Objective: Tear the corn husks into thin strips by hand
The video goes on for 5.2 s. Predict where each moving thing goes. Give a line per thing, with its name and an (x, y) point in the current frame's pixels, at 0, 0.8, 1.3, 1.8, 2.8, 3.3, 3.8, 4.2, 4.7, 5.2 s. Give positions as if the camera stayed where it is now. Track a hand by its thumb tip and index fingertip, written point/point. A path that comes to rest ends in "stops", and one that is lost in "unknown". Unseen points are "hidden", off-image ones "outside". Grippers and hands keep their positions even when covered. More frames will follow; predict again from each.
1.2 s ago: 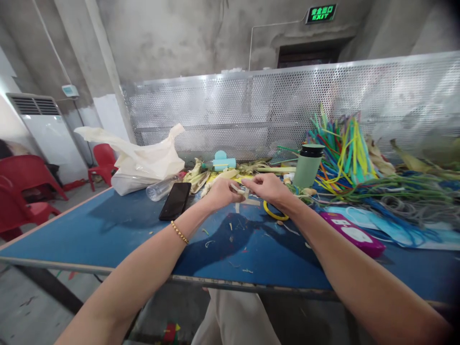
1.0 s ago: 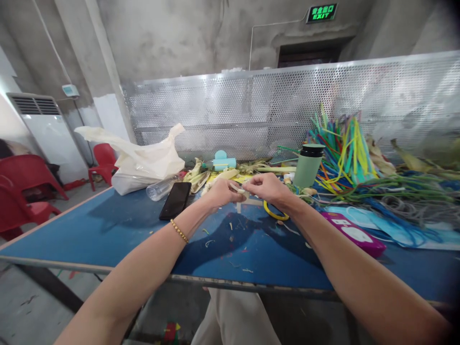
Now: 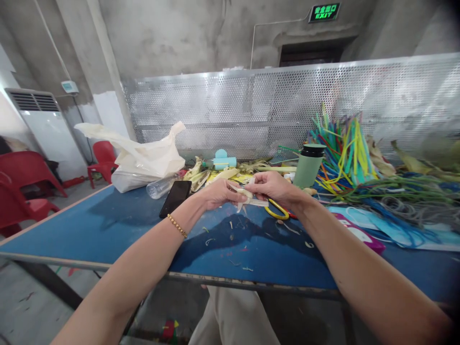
pale corn husk strip: (244, 196) (242, 191) (236, 181) (237, 179) (239, 177) (237, 174) (237, 179) (244, 188) (244, 188) (247, 185)
left hand: (250, 201)/(248, 197) (248, 198)/(243, 195) (242, 185)/(238, 182) (242, 183)/(236, 182) (241, 180)/(240, 181) (239, 176)/(237, 177) (239, 178)/(237, 180) (248, 191)/(245, 195) (249, 191)/(245, 195) (247, 186)/(242, 187)
right hand: (243, 187)/(254, 191) (242, 185)/(248, 189) (240, 184)/(249, 196) (237, 186)/(240, 197) (238, 184)/(244, 192) (238, 186)/(245, 193) (245, 178)/(247, 187) stops

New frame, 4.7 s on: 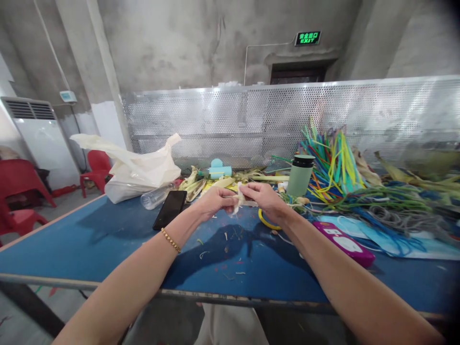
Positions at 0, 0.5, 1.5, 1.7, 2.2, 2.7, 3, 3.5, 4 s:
pale corn husk strip: (238, 198) (240, 196) (240, 197) (241, 196) (240, 196) (229, 188) (234, 190) stops
left hand: (243, 201)/(239, 205) (240, 196)/(236, 197) (236, 200)/(239, 194) (241, 196)/(242, 196) (245, 201)/(241, 204) (234, 189)/(233, 192) (237, 189)/(235, 193) (238, 193)/(235, 194) (236, 189)/(235, 189)
right hand: (238, 189)/(241, 197) (237, 192)/(240, 198) (237, 192)/(241, 198) (236, 192)/(242, 199) (240, 186)/(244, 195) (248, 178)/(250, 187) (234, 196)/(241, 205) (237, 196)/(242, 204) (237, 187)/(242, 196)

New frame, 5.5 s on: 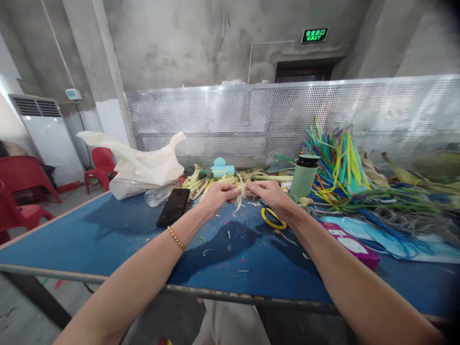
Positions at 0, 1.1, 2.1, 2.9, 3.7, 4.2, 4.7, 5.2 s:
left hand: (243, 192)/(240, 195) (246, 196)/(239, 202) (240, 196)/(238, 196) (248, 198)/(244, 200) (244, 199)/(242, 203) (246, 202)/(243, 206) (241, 193)/(239, 199) (241, 192)/(241, 194)
right hand: (245, 184)/(246, 194) (241, 193)/(244, 197) (243, 195)/(247, 199) (244, 189)/(246, 197) (244, 190)/(250, 196) (243, 191)/(247, 192) (250, 180)/(253, 185) (237, 193)/(243, 200)

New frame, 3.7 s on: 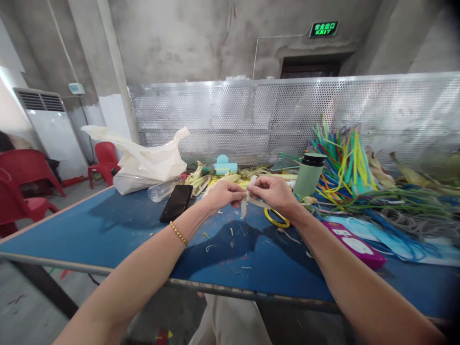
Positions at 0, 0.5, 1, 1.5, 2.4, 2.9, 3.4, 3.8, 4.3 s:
pale corn husk strip: (247, 196) (247, 197) (242, 191) (242, 186) (241, 186) (245, 188) stops
left hand: (248, 196)/(246, 200) (250, 199)/(247, 203) (245, 191)/(242, 196) (245, 189)/(244, 192) (240, 186)/(241, 186) (244, 188)/(245, 188) (249, 188)/(245, 191) stops
right hand: (248, 187)/(254, 194) (247, 188)/(251, 190) (254, 177)/(257, 183) (240, 190)/(247, 197) (242, 191)/(243, 193) (245, 184)/(248, 189) (247, 183)/(251, 189) (248, 181)/(252, 188) (251, 181)/(255, 188)

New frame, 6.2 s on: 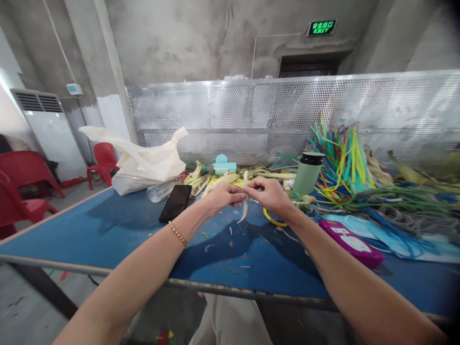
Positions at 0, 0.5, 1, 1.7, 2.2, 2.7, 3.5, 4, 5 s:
pale corn husk strip: (245, 196) (245, 195) (246, 196) (242, 193) (242, 193) (243, 191) (244, 191) (248, 195) (238, 187)
left hand: (252, 198)/(247, 201) (250, 196)/(244, 199) (250, 198)/(245, 200) (245, 195)/(242, 198) (243, 192)/(241, 193) (240, 191)/(242, 189) (240, 193)/(242, 187) (249, 194)/(247, 199) (243, 187)/(238, 194)

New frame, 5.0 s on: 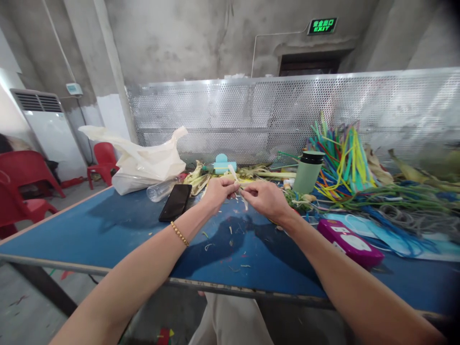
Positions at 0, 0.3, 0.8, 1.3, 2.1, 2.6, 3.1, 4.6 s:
pale corn husk strip: (239, 186) (239, 186) (239, 185) (239, 188) (244, 192) (245, 192) (249, 195) (241, 190)
left hand: (243, 186)/(238, 194) (244, 185)/(238, 193) (243, 184)/(238, 190) (243, 187)/(239, 193) (251, 192)/(242, 198) (249, 194)/(244, 198) (253, 193)/(247, 201) (244, 191)/(242, 195)
right hand: (242, 191)/(247, 201) (247, 193)/(250, 200) (248, 193)/(251, 200) (253, 177)/(254, 187) (248, 190)/(249, 194) (251, 190)/(250, 192) (247, 188)/(250, 192) (257, 175)/(257, 181)

